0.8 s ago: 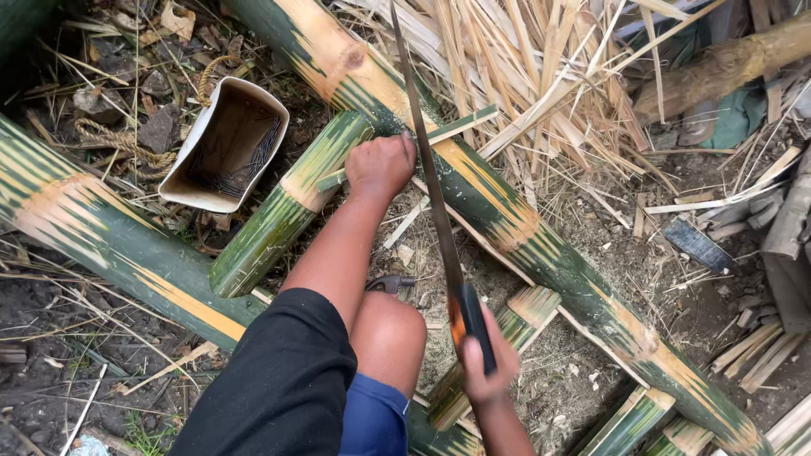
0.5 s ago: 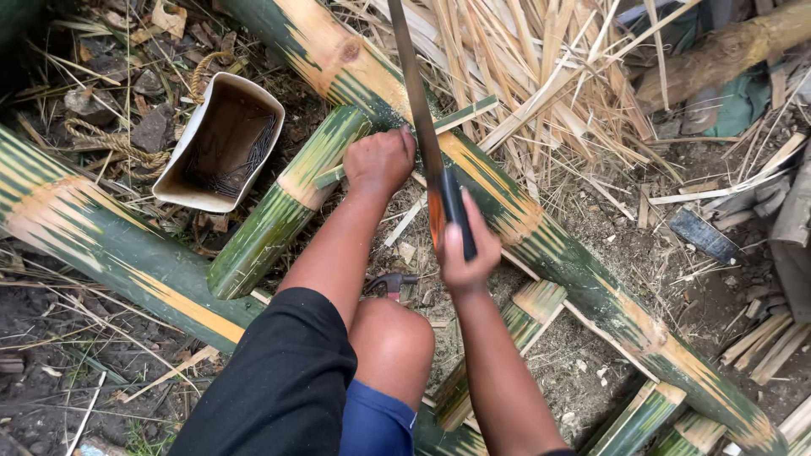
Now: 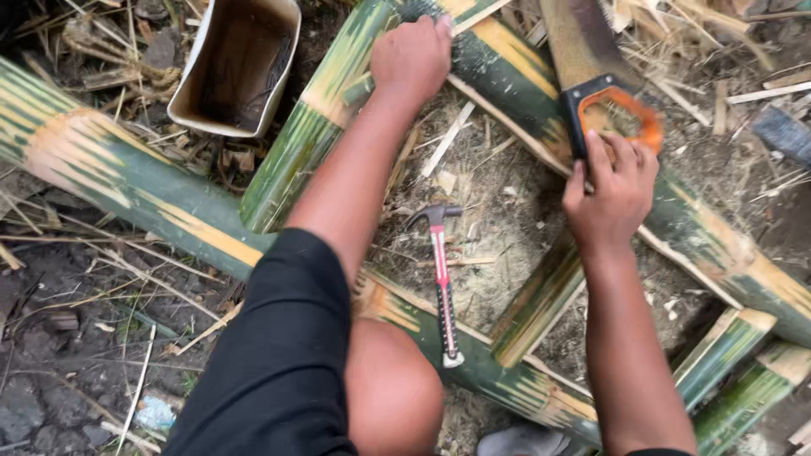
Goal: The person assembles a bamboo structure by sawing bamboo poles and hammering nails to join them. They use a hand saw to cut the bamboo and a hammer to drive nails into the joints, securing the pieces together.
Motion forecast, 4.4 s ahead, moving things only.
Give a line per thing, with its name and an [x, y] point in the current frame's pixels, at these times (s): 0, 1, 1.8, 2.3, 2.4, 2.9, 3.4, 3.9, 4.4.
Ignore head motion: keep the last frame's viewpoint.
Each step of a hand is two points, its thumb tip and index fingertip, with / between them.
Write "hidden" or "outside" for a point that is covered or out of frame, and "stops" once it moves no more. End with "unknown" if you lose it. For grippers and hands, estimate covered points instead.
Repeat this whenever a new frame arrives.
hand saw with orange and black handle: [588, 53] [568, 33] stops
red-handled claw hammer: [442, 276] [372, 219] [397, 203] [406, 206] [407, 207] [401, 207] [396, 199] [379, 158] [384, 154]
thin green bamboo strip: [441, 35] [279, 179] [279, 179] [279, 179] [279, 179] [279, 179] [279, 168] [276, 165] [273, 164]
left hand: [446, 20]/[426, 34] [271, 81]/[268, 62] [266, 68]/[275, 64] [257, 55]/[270, 47] [253, 56]/[269, 43] [242, 60]/[233, 27] [314, 129]/[301, 99] [317, 112]/[305, 88] [320, 89]/[318, 80]
right hand: [573, 165]/[590, 134] [376, 250]/[377, 233] [397, 236]/[395, 225] [406, 239]/[403, 228] [406, 240]/[404, 229] [401, 241]/[399, 228] [398, 233]/[397, 218] [384, 191]/[393, 194] [387, 191]/[393, 194]

